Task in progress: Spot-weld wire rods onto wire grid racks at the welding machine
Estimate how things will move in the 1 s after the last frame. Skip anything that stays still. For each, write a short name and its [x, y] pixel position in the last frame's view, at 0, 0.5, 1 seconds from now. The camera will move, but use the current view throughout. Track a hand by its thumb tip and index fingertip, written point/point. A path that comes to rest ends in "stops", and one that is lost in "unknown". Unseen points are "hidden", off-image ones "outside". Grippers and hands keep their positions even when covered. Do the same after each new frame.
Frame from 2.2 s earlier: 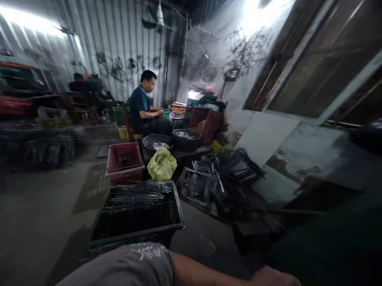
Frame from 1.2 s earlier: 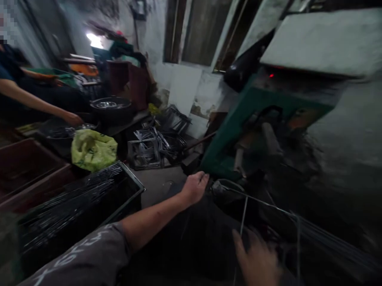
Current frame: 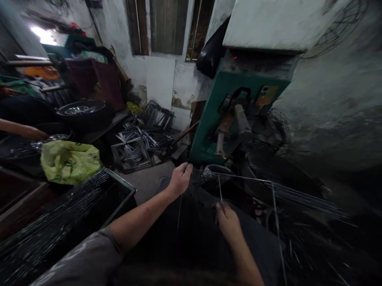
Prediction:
wire grid rack: [227, 226] [230, 222] [228, 203]
left hand: [191, 164]/[188, 174] [195, 164]/[193, 172] [196, 154]/[194, 161]
right hand: [217, 201]/[216, 209] [224, 197]/[222, 206] [221, 181]/[221, 187]

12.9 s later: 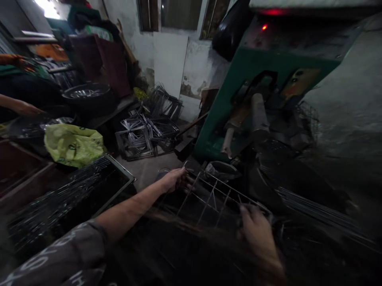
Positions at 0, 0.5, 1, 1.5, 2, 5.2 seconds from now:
wire grid rack: [209, 218] [204, 215] [202, 220] [201, 220] [197, 216] [212, 202]
left hand: [185, 168]/[193, 171] [182, 167]/[191, 170] [181, 167]/[190, 170] [178, 168]/[188, 168] [173, 165]/[182, 166] unknown
right hand: [243, 206]/[239, 209] [232, 198]/[236, 197] [230, 200]/[232, 203] [227, 199]/[227, 201] [223, 192]/[223, 196] [251, 178]/[247, 180]

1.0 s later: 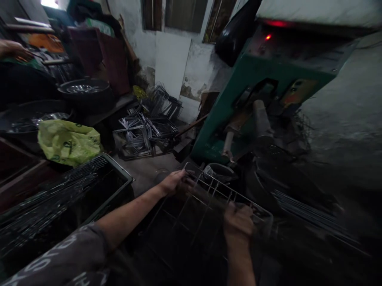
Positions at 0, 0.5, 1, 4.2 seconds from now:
wire grid rack: [206, 222] [205, 223] [202, 219] [214, 205]
left hand: [185, 170]/[194, 172] [183, 171]/[192, 171] [178, 168]/[186, 169] unknown
right hand: [233, 203]/[234, 206] [230, 202]/[229, 204] [226, 195]/[226, 199] [253, 182]/[248, 184]

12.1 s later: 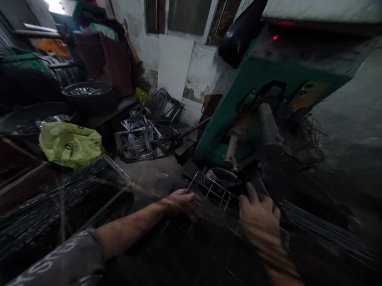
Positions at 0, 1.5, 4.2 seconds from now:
wire grid rack: [206, 222] [206, 218] [213, 209]
left hand: [195, 195]/[200, 200] [196, 187]/[199, 191] [191, 170]/[191, 170]

